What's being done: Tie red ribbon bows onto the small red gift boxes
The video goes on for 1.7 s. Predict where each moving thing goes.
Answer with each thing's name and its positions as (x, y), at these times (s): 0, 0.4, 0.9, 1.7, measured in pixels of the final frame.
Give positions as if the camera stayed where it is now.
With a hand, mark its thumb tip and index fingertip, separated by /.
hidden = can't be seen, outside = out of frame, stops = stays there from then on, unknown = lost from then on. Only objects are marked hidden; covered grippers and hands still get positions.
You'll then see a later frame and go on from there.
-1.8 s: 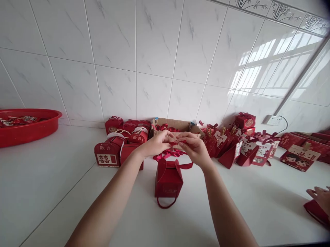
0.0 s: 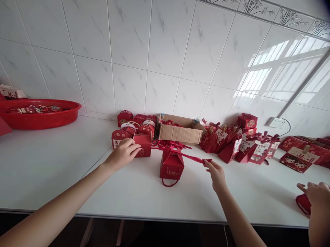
left hand: (139, 148)/(140, 149) (139, 157)/(141, 158) (139, 158)/(139, 162) (137, 162)/(135, 162)
right hand: (205, 160)/(202, 160) (208, 165)/(205, 166) (208, 169)/(206, 171) (214, 170)/(212, 171)

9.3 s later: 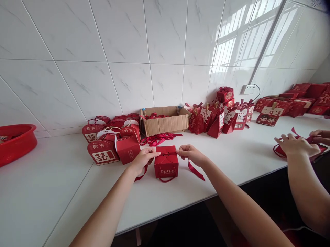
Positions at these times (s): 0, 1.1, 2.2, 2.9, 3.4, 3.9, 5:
red satin ribbon: (167, 153) (168, 142) (166, 146) (165, 150) (167, 154) (163, 153) (164, 153)
left hand: (161, 153)/(150, 156) (164, 141)/(165, 141) (163, 143)/(164, 144) (158, 148)/(153, 146) (160, 155)/(156, 162) (159, 156)/(154, 163) (154, 157)/(143, 162)
right hand: (176, 151)/(182, 157) (176, 147)/(171, 144) (166, 149)/(169, 154) (168, 149)/(167, 152) (169, 153)/(170, 157) (168, 153)/(165, 154) unknown

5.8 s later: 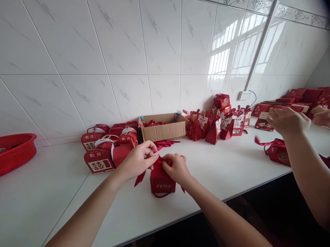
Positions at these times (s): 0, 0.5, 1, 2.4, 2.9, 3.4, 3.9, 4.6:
small red gift box with cord handles: (162, 180) (161, 178) (160, 178) (159, 181) (160, 185) (160, 186) (159, 187) (157, 188)
red satin ribbon: (159, 161) (164, 153) (164, 159) (162, 161) (163, 165) stops
left hand: (160, 155)/(157, 154) (170, 136)/(168, 136) (161, 158)/(161, 159) (159, 162)/(157, 164) (161, 164)/(159, 163) (163, 167)/(162, 160) (162, 168)/(162, 160) (162, 167)/(163, 156)
right hand: (164, 162)/(160, 163) (162, 161)/(168, 170) (163, 160)/(166, 165) (163, 164)/(160, 164) (164, 165)/(163, 170) (164, 164)/(163, 169) (165, 166)/(165, 170) (163, 167)/(162, 173)

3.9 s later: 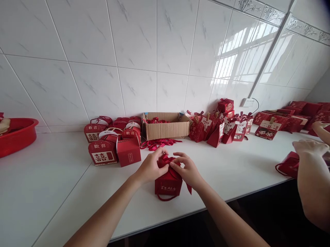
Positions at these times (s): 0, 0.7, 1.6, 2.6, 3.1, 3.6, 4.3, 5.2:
red satin ribbon: (167, 161) (166, 161) (171, 165) (166, 166) (166, 167) (166, 168) (166, 169) (170, 164)
left hand: (168, 164)/(168, 157) (167, 164)/(169, 153) (167, 165)/(169, 165) (162, 165)/(168, 166) (164, 168)/(165, 169) (161, 170)/(163, 169) (165, 167)/(170, 169) (173, 165)/(165, 167)
right hand: (171, 163)/(170, 166) (169, 164)/(168, 170) (178, 168)/(174, 170) (179, 168)/(166, 174) (178, 174)/(164, 176) (178, 172)/(165, 178) (176, 171)/(164, 177) (176, 158)/(173, 156)

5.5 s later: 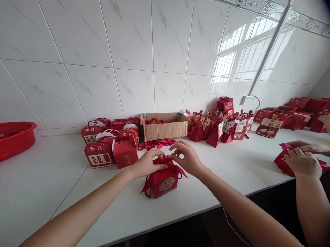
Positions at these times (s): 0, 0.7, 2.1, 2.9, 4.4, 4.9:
left hand: (169, 165)/(162, 162) (170, 162)/(162, 159) (160, 154)/(158, 161) (163, 158)/(155, 159) (167, 163)/(160, 163) (167, 163)/(155, 164)
right hand: (171, 155)/(170, 152) (178, 169)/(177, 159) (170, 159)/(170, 155) (174, 167)/(159, 168) (171, 157)/(174, 154) (173, 157)/(177, 153)

